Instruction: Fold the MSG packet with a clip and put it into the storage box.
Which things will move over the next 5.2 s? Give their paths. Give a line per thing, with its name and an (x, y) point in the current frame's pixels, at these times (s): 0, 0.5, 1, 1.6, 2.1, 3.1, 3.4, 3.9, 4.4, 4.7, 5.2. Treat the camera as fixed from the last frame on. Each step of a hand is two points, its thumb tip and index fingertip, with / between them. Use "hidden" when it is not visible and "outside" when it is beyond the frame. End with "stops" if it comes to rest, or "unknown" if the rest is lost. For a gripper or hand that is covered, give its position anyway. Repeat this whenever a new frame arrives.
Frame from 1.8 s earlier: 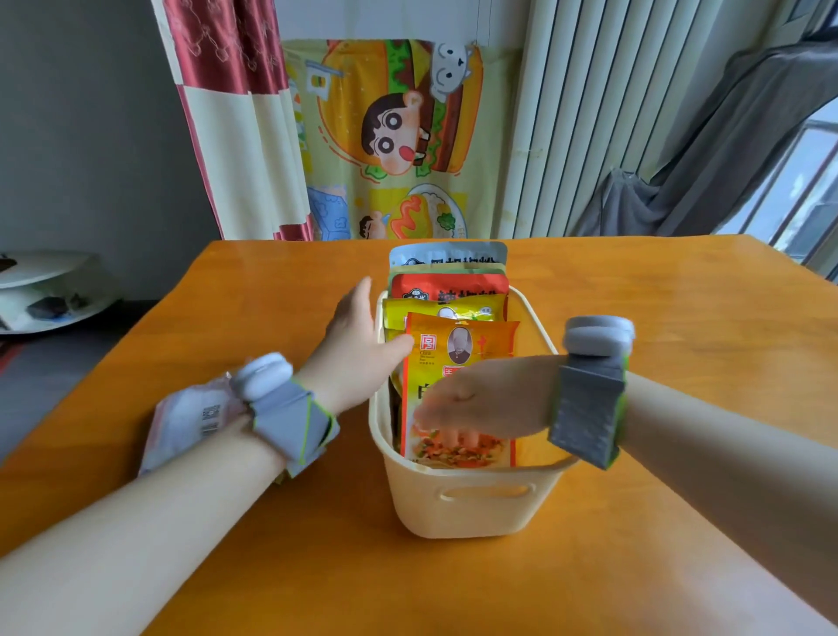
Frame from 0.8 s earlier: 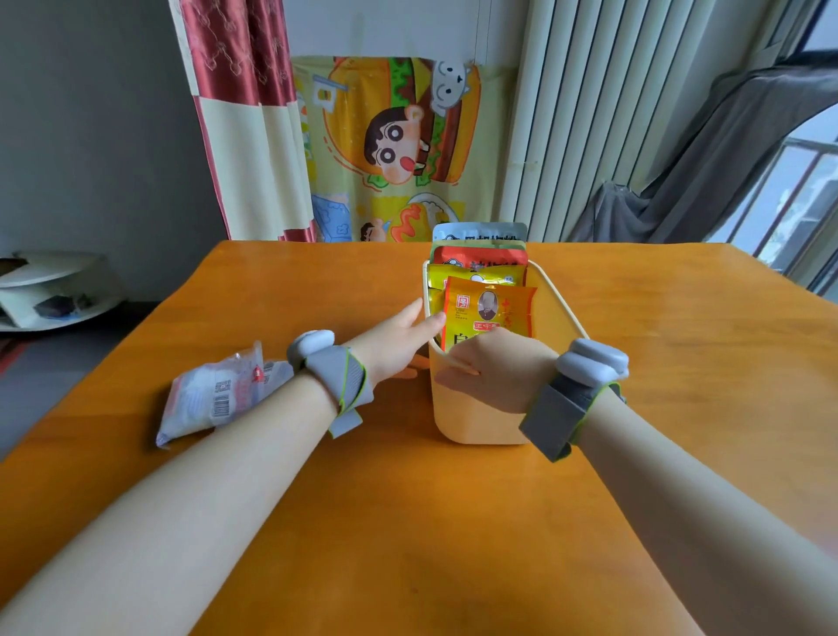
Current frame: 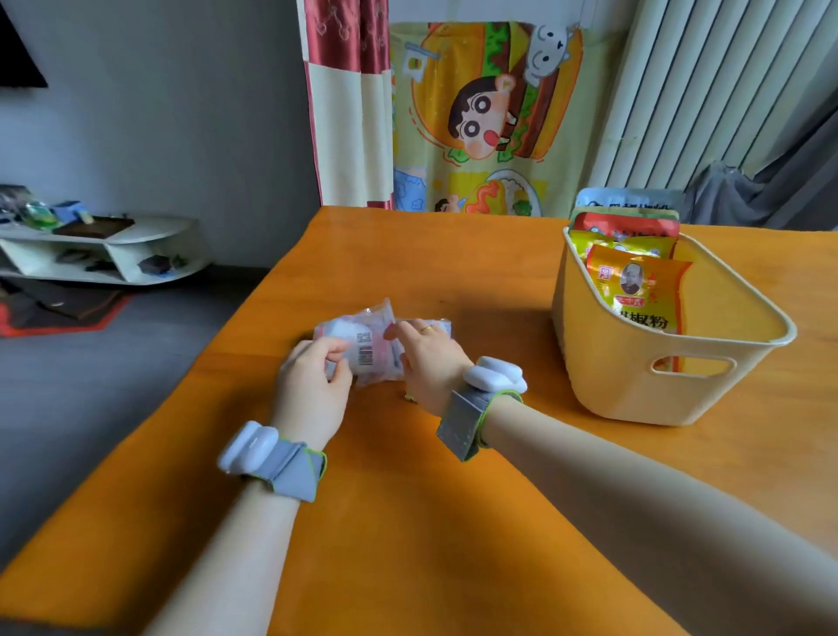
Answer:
clear MSG packet with red print: (356, 346) (347, 342) (391, 325) (551, 410) (507, 386) (510, 388) (507, 388) (506, 394) (505, 394) (513, 397) (514, 401)
left hand: (337, 359)/(345, 345) (354, 360)/(363, 352) (414, 315)/(396, 292) (528, 325)/(541, 340) (470, 324)/(485, 336) (496, 349)/(511, 327) (479, 343)/(496, 338) (478, 346)/(485, 339) (482, 345)/(495, 339) (489, 356)/(499, 325) (484, 356)/(491, 340)
right hand: (408, 355)/(390, 331) (401, 334)/(388, 338) (413, 278)/(404, 280) (545, 340)/(539, 351) (502, 321)/(496, 333) (512, 330)/(525, 361) (503, 330)/(505, 341) (507, 336)/(506, 341) (516, 337)/(519, 349) (517, 337)/(527, 355) (512, 335)/(525, 348)

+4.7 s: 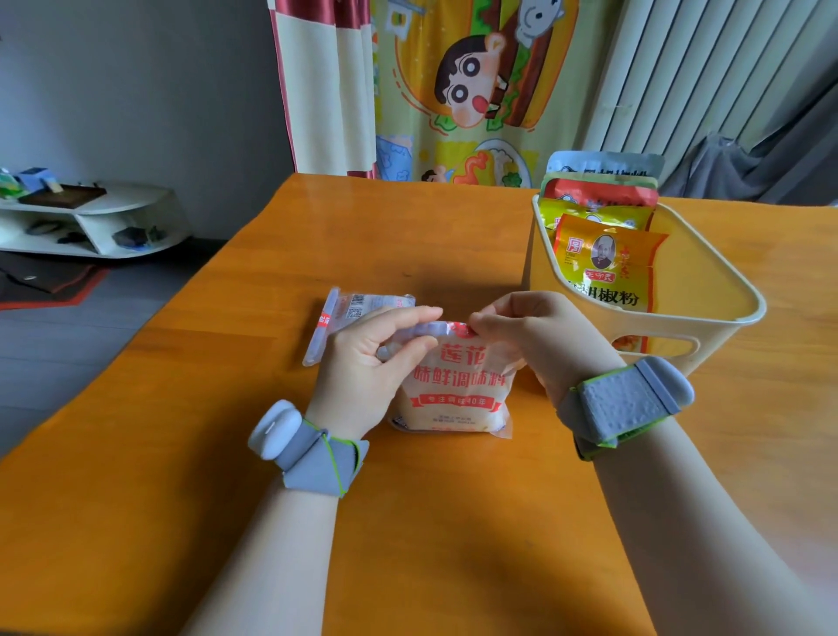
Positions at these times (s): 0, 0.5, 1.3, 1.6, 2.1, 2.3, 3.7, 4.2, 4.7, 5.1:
clear MSG packet with red print: (453, 380) (458, 383) (442, 377) (438, 387) (435, 388) (394, 394) hidden (430, 415) (501, 408) (453, 409)
clear MSG packet with red print: (351, 317) (351, 317) (351, 317) (351, 317) (351, 317) (351, 317) (360, 315) (476, 345) (534, 332) (504, 349)
left hand: (434, 334)/(443, 300) (430, 334)/(439, 317) (422, 324)/(437, 317) (418, 325)/(433, 319) (416, 330)/(432, 332) (396, 322)/(409, 327) unknown
right hand: (467, 313)/(474, 333) (461, 312)/(473, 326) (455, 313)/(459, 326) (456, 316)/(453, 348) (446, 323)/(442, 341) (398, 324)/(397, 346) (344, 294)/(334, 301) (479, 274)/(471, 269) (520, 297)/(523, 305) (508, 302)/(515, 306)

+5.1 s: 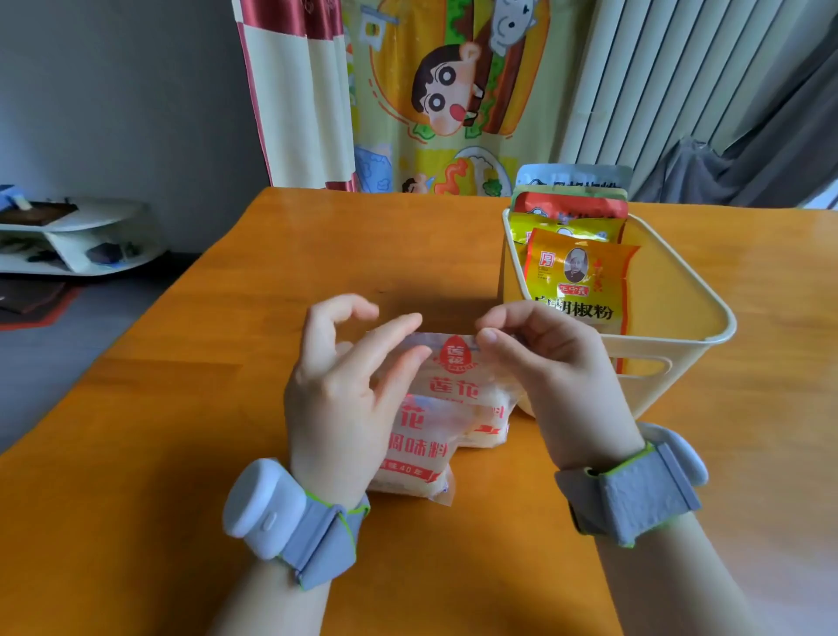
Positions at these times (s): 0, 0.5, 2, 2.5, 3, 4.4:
clear MSG packet with red print: (416, 446) (411, 461) (400, 465) (399, 463) (400, 466) (415, 459)
clear MSG packet with red print: (461, 387) (434, 390) (423, 401) (418, 402) (421, 405) hidden
left hand: (421, 339)/(414, 316) (417, 350)/(434, 322) (406, 350)/(424, 329) (403, 350)/(413, 331) (404, 355)/(421, 341) (374, 343)/(379, 348)
right hand: (472, 329)/(477, 336) (463, 326)/(468, 327) (434, 328)/(457, 329) (439, 335)/(439, 344) (447, 332)/(450, 354) (422, 391)/(422, 392)

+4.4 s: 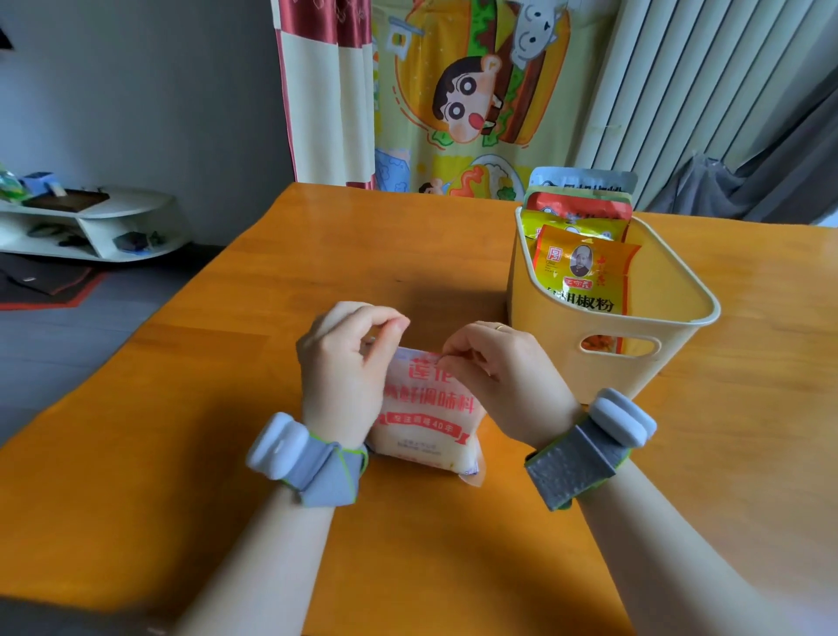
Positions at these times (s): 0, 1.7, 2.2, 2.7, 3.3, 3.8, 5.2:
clear MSG packet with red print: (428, 413) hidden (400, 427) (369, 418) (396, 398) (421, 406) (409, 407)
small yellow binder clip: hidden hidden (390, 347) (389, 345) (384, 285) (421, 325) hidden
right hand: (438, 353)/(437, 358) (365, 365)/(358, 364) (416, 328)/(422, 329) (396, 354)/(371, 329) (376, 267)/(360, 269) (403, 330)/(372, 294) (426, 329)/(410, 339)

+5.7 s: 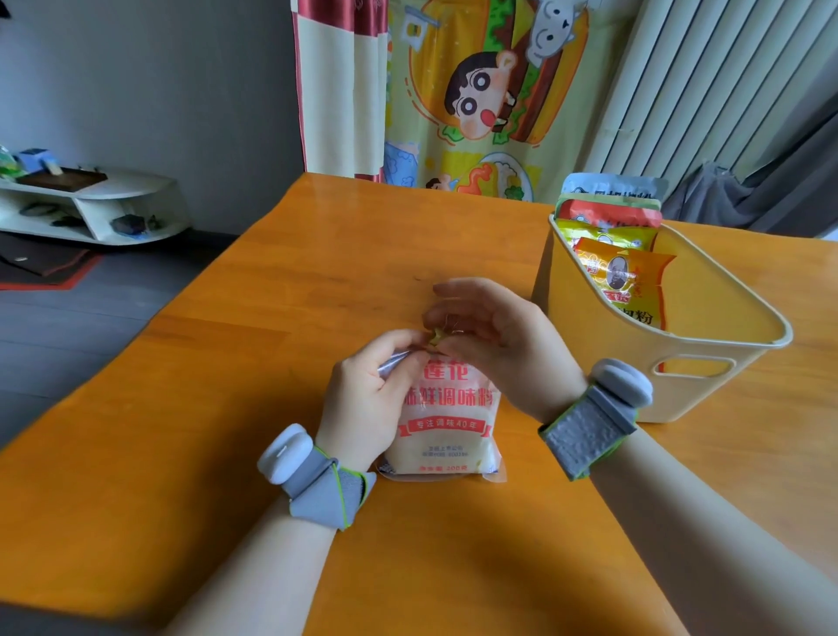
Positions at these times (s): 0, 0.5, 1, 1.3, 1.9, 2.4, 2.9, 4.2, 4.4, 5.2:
cream plastic storage box: (659, 324) (659, 324) (659, 324) (659, 324) (659, 324) (659, 324) (659, 324) (662, 355) (649, 347) (560, 389)
clear MSG packet with red print: (443, 417) (442, 421) (439, 425) (439, 423) (437, 422) (432, 417) (459, 416) (744, 216) (747, 246) (607, 259)
small yellow binder clip: (436, 337) (442, 334) (442, 347) (467, 359) (438, 362) (437, 357) (457, 357) outside (837, 173) (627, 176)
left hand: (421, 349)/(439, 341) (427, 352)/(440, 345) (422, 356)/(437, 346) (421, 354)/(428, 344) (421, 351)/(427, 346) (410, 345)/(422, 346) (461, 367)/(435, 334) (614, 299)/(645, 287) (648, 365)/(625, 330) (515, 392)/(511, 384)
right hand: (442, 342)/(431, 290) (419, 352)/(414, 300) (416, 350)/(456, 333) (449, 347)/(472, 341) (420, 351)/(432, 339) (471, 374)/(483, 371) (495, 354)/(482, 356) (773, 239)/(741, 201) (767, 254)/(725, 226) (608, 284)/(647, 218)

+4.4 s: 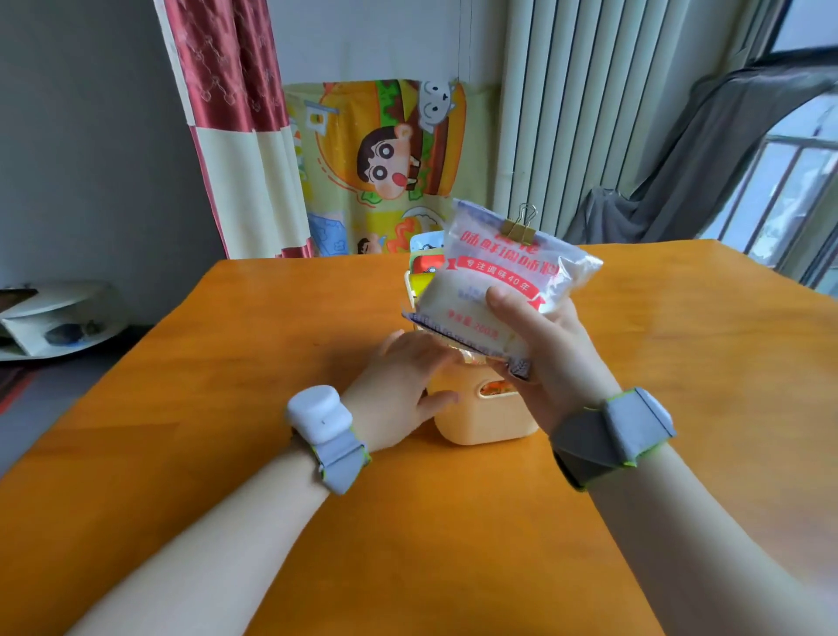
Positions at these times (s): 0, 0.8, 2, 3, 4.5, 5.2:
cream plastic storage box: (484, 374) (377, 432) (366, 442) (366, 442) (372, 414) (403, 356)
orange-yellow white pepper packet: (437, 333) (437, 333) (437, 333) (368, 372) (369, 345) (369, 345)
clear MSG packet with red print: (498, 286) (391, 316) (365, 437) (364, 426) (364, 400) (364, 400)
small yellow binder clip: (519, 229) (380, 254) (361, 435) (366, 399) (361, 376) (361, 376)
left hand: (458, 394)/(456, 364) (322, 444)/(328, 437) (343, 437)/(345, 421) (350, 394)/(341, 404) (304, 360)/(335, 339) (346, 304)/(365, 294)
right hand: (483, 297)/(483, 272) (376, 340)/(409, 280) (363, 433)/(363, 407) (381, 377)/(398, 370) (432, 346)/(415, 339) (453, 294)/(451, 310)

